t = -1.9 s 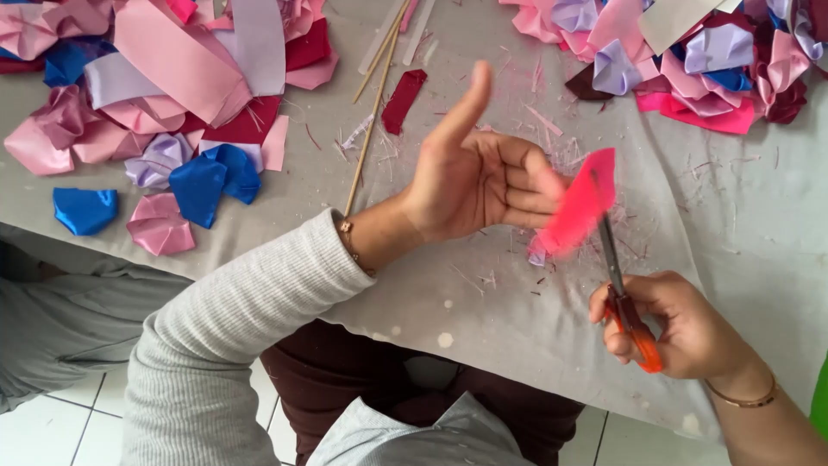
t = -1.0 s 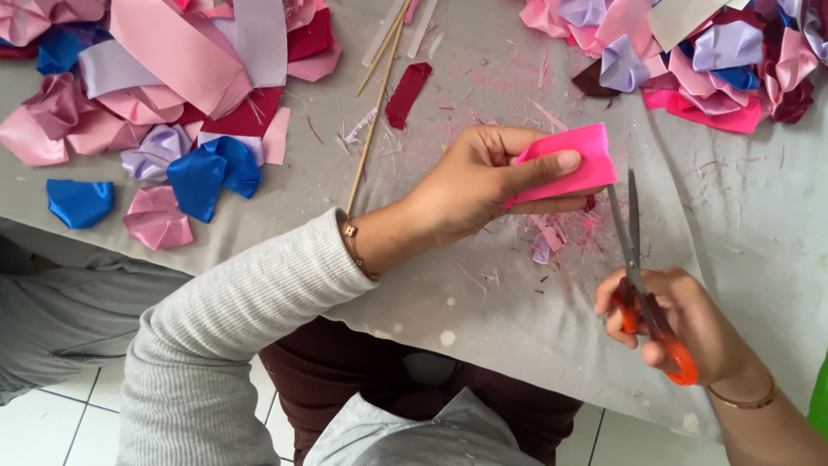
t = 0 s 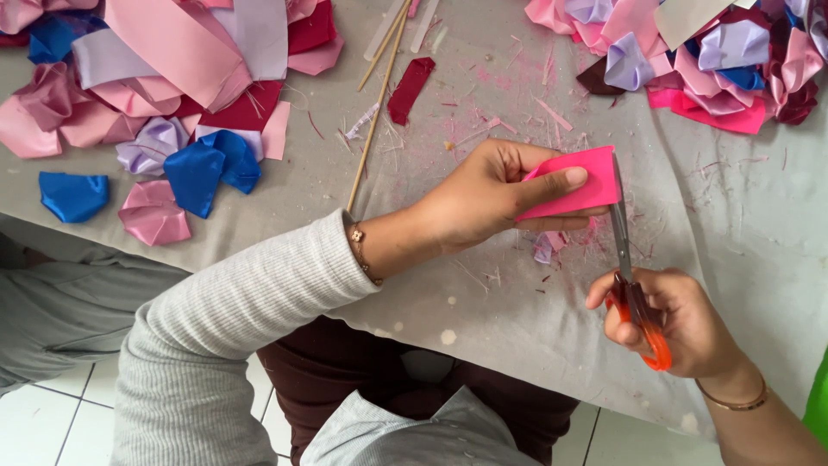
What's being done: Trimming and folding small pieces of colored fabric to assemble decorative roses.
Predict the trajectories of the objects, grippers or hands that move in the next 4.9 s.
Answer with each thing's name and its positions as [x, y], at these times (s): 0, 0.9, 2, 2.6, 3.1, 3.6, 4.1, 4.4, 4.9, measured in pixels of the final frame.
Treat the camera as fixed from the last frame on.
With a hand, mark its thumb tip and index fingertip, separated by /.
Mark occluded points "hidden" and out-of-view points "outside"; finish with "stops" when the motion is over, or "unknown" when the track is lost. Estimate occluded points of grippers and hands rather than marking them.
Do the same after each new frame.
orange-handled scissors: [626, 269] [621, 272] [620, 266] [613, 264] [619, 264] [615, 258] [613, 254] [628, 252] [694, 231]
hot pink ribbon piece: [569, 183] [576, 180] [573, 184] [566, 180] [573, 198] [575, 206] [572, 199] [572, 191] [576, 183]
left hand: [582, 180]/[605, 185] [586, 174]/[602, 188] [586, 181]/[582, 210] [584, 174]/[592, 196] [591, 195]/[597, 213] [591, 204]/[602, 218] [588, 193]/[601, 208] [587, 184]/[599, 203] [584, 182]/[605, 187]
right hand: [620, 331]/[593, 308] [606, 318]/[598, 312] [607, 315]/[599, 307] [597, 317]/[595, 312] [606, 324]/[592, 307] [595, 309]/[594, 306] [596, 307]/[593, 307] [610, 303]/[604, 303] [696, 296]/[624, 273]

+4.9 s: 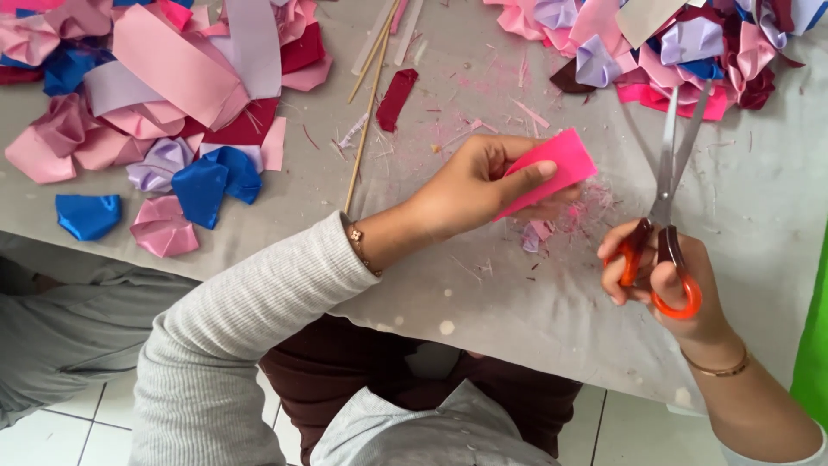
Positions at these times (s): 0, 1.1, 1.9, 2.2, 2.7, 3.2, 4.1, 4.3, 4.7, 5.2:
orange-handled scissors: [661, 211] [676, 214] [664, 216] [638, 244] [600, 232] [635, 252] [668, 227] [632, 235] [607, 244] [612, 246]
hot pink ribbon piece: [549, 172] [641, 39] stops
maroon ribbon piece: hidden hidden hidden [575, 127] [609, 146] [628, 146] [611, 167] [564, 180] [538, 180] [532, 167]
right hand: [666, 267]/[605, 256] [659, 264]/[618, 252] [646, 269]/[621, 271] [629, 277]/[595, 263] [579, 281]/[568, 248] [629, 275]/[580, 246] [635, 264]/[629, 268] [607, 287]/[598, 275] [602, 303]/[565, 275] [606, 302]/[575, 269]

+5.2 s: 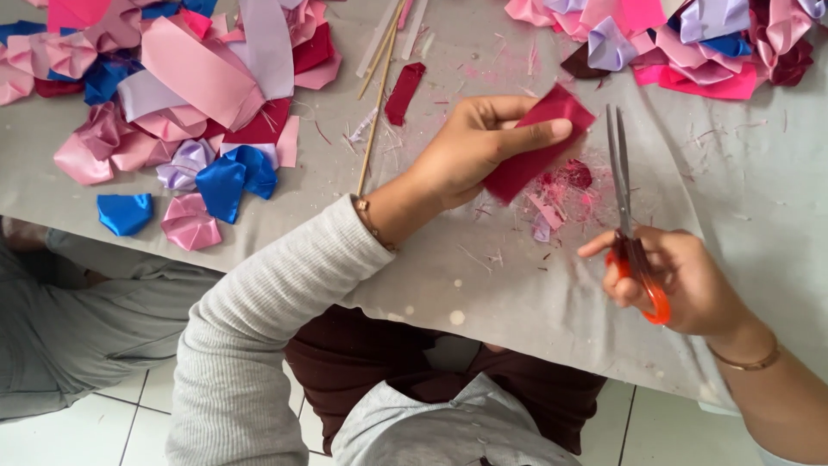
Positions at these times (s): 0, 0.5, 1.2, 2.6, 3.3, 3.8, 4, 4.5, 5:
orange-handled scissors: [626, 227] [642, 244] [636, 247] [625, 248] [621, 247] [614, 246] [614, 247] [611, 248] [607, 248]
maroon ribbon piece: [538, 145] [536, 164] [530, 197] [522, 202] [523, 201] [522, 208] stops
left hand: [561, 130]/[569, 120] [568, 159]/[584, 151] [571, 197]/[584, 196] [569, 190]/[578, 206] [571, 189]/[577, 208] [568, 199]/[580, 209] [569, 201]/[582, 213] stops
right hand: [620, 283]/[589, 252] [629, 305]/[602, 269] [640, 303]/[600, 267] [627, 301]/[609, 285] [618, 299]/[614, 293] [614, 299]/[610, 293] [615, 299]/[609, 293] [607, 301]/[609, 296] [602, 304]/[608, 299]

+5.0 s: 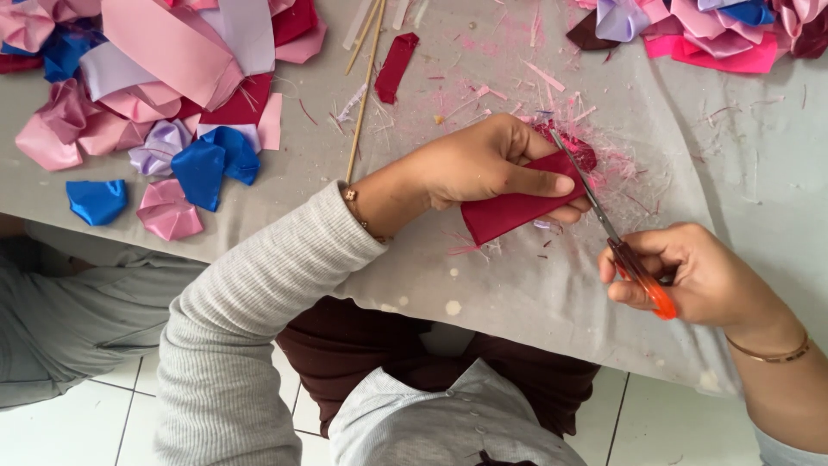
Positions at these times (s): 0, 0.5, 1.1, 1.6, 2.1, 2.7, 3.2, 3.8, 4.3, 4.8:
orange-handled scissors: [612, 234] [663, 221] [623, 235] [604, 226] [590, 217] [596, 212] stops
maroon ribbon piece: [521, 199] [556, 131] [539, 66] [521, 81] [527, 109] [524, 109] [528, 107] [535, 107] stops
left hand: [570, 190]/[585, 198] [562, 85]/[598, 129] [547, 87]/[547, 115] [531, 90]/[597, 86] [567, 117]/[599, 87] [566, 113]/[603, 89] [574, 115]/[613, 97] [570, 104]/[599, 79] [574, 106]/[604, 86] [573, 103]/[610, 82]
right hand: [606, 294]/[612, 287] [693, 303]/[622, 276] [614, 256]/[587, 270] [580, 293]/[567, 253] [563, 274]/[558, 245] [568, 270]/[568, 257] [571, 273]/[574, 262] [563, 270]/[580, 264] stops

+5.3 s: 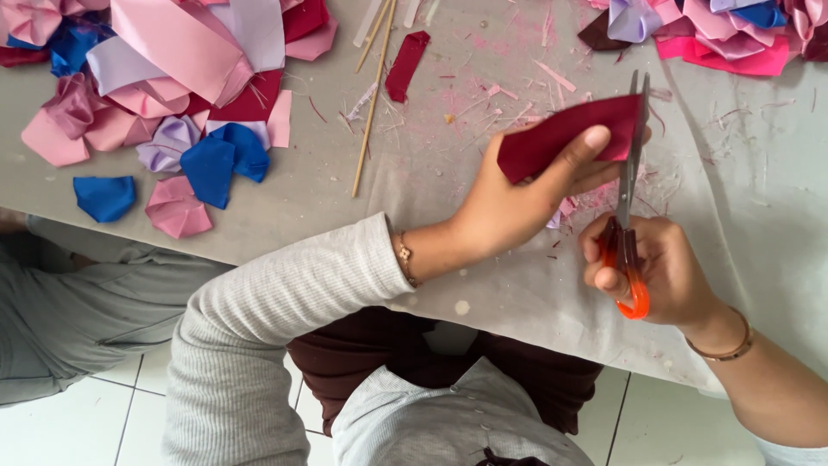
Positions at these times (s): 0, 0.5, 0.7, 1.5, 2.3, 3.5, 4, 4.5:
orange-handled scissors: [622, 215] [617, 210] [614, 210] [622, 210] [623, 208] [734, 173] [715, 187] [697, 211]
maroon ribbon piece: [569, 135] [567, 136] [563, 132] [569, 143] [567, 133] outside stops
right hand: [595, 277]/[597, 264] [579, 264]/[596, 268] [576, 265]/[596, 270] [584, 266]/[599, 267] [585, 257]/[602, 265] [672, 212]/[670, 235] [653, 232]/[653, 245] [636, 260]/[651, 255]

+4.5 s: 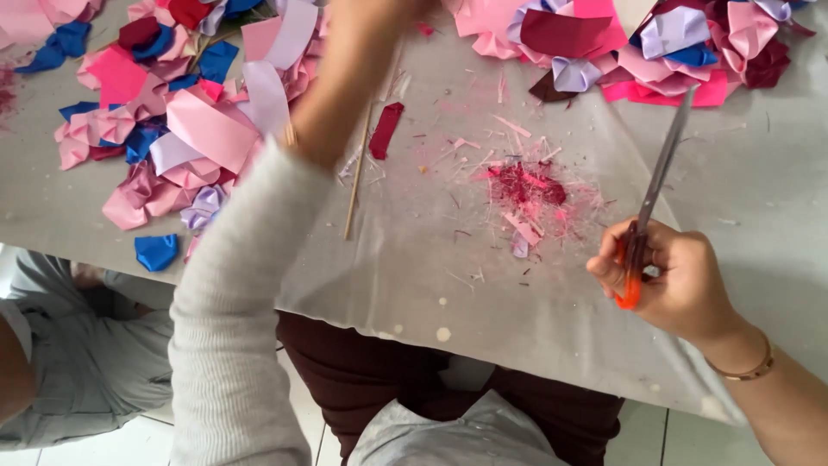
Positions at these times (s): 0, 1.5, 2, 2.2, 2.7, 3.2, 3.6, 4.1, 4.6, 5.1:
orange-handled scissors: [643, 217] [625, 208] [617, 211] [620, 211] [608, 214] stops
light pink folded ribbon petal: hidden [514, 149] [518, 155] [519, 155] [520, 124] [525, 104] [530, 114] [531, 119] [533, 127] [536, 132]
right hand: [594, 266]/[610, 262] [604, 222]/[660, 198] [596, 223]/[651, 209] [596, 224]/[654, 219] [581, 255]/[631, 223] [585, 261]/[634, 228] [580, 270]/[625, 222] [581, 260]/[628, 222] [586, 245]/[629, 218] [587, 231]/[638, 218]

